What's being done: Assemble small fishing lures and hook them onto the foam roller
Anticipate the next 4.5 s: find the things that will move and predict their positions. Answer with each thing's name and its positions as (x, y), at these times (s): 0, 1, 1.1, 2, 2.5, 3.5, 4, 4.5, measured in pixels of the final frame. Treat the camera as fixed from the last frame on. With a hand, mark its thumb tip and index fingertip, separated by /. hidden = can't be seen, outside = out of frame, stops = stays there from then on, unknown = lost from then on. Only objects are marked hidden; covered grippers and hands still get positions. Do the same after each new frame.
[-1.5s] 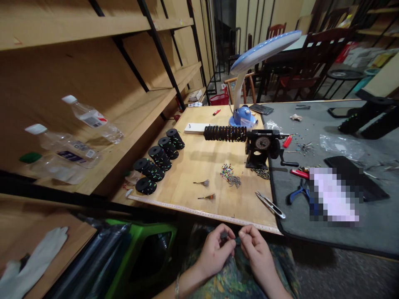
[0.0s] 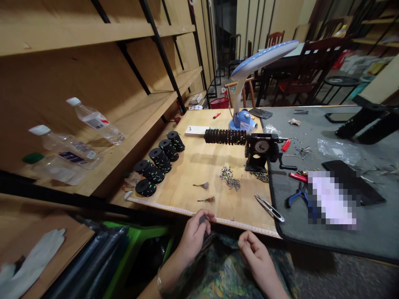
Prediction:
grey tuft with white stem: (203, 220) (219, 239) (218, 239) (188, 190) (185, 194) stops
grey tuft with orange stem: (208, 199) (208, 199) (208, 199) (208, 199) (212, 199) (228, 235) (229, 235) (225, 234)
left hand: (210, 217)/(214, 219) (228, 235)/(229, 243) (227, 235)/(229, 243) (186, 191)/(190, 188) (208, 201)/(212, 204) (235, 238)/(228, 241) (238, 238)/(231, 237) (234, 237)/(230, 240)
right hand: (238, 241)/(241, 248) (238, 235)/(235, 221) (230, 238)/(226, 228) (248, 226)/(247, 235) (253, 231)/(252, 240) (235, 233)/(235, 241) (237, 232)/(237, 241) (236, 238)/(238, 250)

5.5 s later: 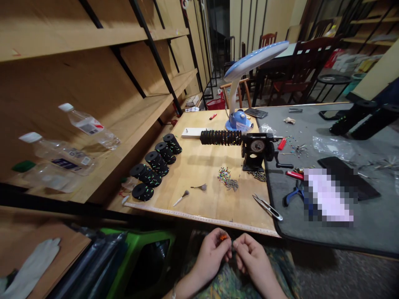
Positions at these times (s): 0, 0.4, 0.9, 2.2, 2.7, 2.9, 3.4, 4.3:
grey tuft with orange stem: (224, 237) (227, 240) (226, 242) (208, 220) (219, 237) (218, 235) (217, 240) (217, 241)
left hand: (234, 238)/(230, 243) (237, 242)/(232, 246) (238, 249)/(233, 244) (214, 215)/(218, 216) (235, 242)/(235, 242) (235, 235)/(231, 240) (232, 238)/(231, 243) (229, 238)/(230, 246)
right hand: (234, 239)/(237, 250) (236, 236)/(235, 242) (240, 233)/(241, 242) (240, 247)/(246, 254) (239, 241)/(242, 250) (239, 242)/(242, 252) (240, 244)/(241, 253) (229, 242)/(230, 246)

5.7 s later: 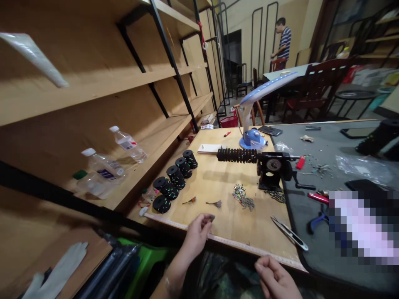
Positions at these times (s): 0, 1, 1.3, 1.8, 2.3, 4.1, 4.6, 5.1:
grey tuft with white stem: (205, 223) (247, 278) (247, 279) (240, 264) (238, 261) (242, 275) (239, 261) (235, 247)
left hand: (210, 223)/(213, 220) (255, 271)/(250, 274) (256, 271)/(251, 274) (254, 265)/(248, 271) (251, 262)/(246, 269) (250, 273)/(251, 278) unknown

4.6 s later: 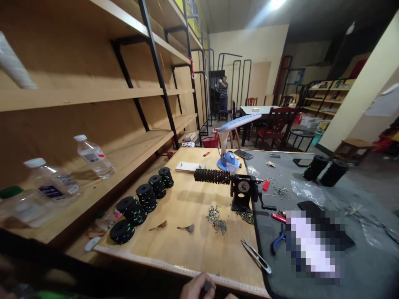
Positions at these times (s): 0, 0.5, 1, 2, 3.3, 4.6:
grey tuft with white stem: (206, 295) (203, 276) (207, 298) (209, 295) outside (209, 294)

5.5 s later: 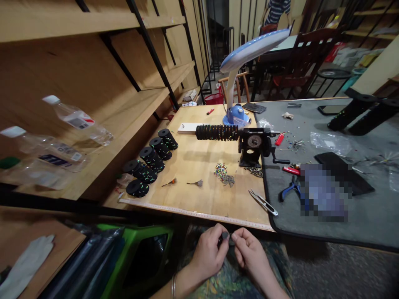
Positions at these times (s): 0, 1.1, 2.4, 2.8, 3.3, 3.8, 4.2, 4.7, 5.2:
grey tuft with white stem: (224, 237) (229, 239) (221, 236) (219, 231) (214, 222) (201, 210) (222, 218) (228, 221) (223, 214)
left hand: (226, 237)/(228, 242) (233, 241)/(233, 246) (230, 238)/(231, 241) (223, 237)/(225, 239) (217, 220)/(224, 222) (206, 205)/(211, 204) (236, 225)/(238, 221) (243, 229)/(241, 235) (235, 218)/(233, 223)
right hand: (233, 231)/(234, 241) (237, 227)/(238, 237) (234, 231)/(235, 238) (225, 239)/(228, 244) (225, 241)/(232, 248) (242, 229)/(244, 234) (255, 220)/(255, 222) (258, 212)/(259, 211) (266, 204)/(268, 203)

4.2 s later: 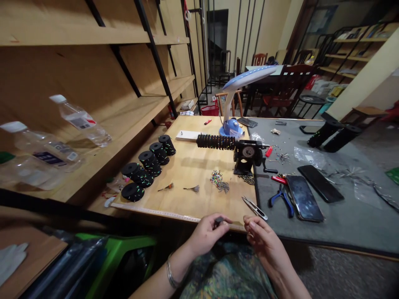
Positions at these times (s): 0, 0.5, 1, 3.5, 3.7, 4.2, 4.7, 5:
grey tuft with white stem: (219, 221) (224, 224) (220, 217) hidden hidden (195, 200) stops
small metal swivel: hidden hidden hidden hidden hidden (232, 198) (223, 214) (222, 214)
left hand: (232, 226)/(233, 224) (238, 230)/(236, 237) (231, 220)/(228, 225) (240, 178)/(242, 180) (241, 180)/(243, 181) (235, 197)/(234, 199) (221, 211)/(221, 211) (219, 210)/(219, 210)
right hand: (249, 221)/(248, 224) (252, 213)/(252, 213) (258, 206)/(260, 207) (254, 228)/(249, 235) (254, 228)/(249, 236) (247, 223)/(244, 233) (227, 221)/(223, 230) (224, 220)/(221, 229)

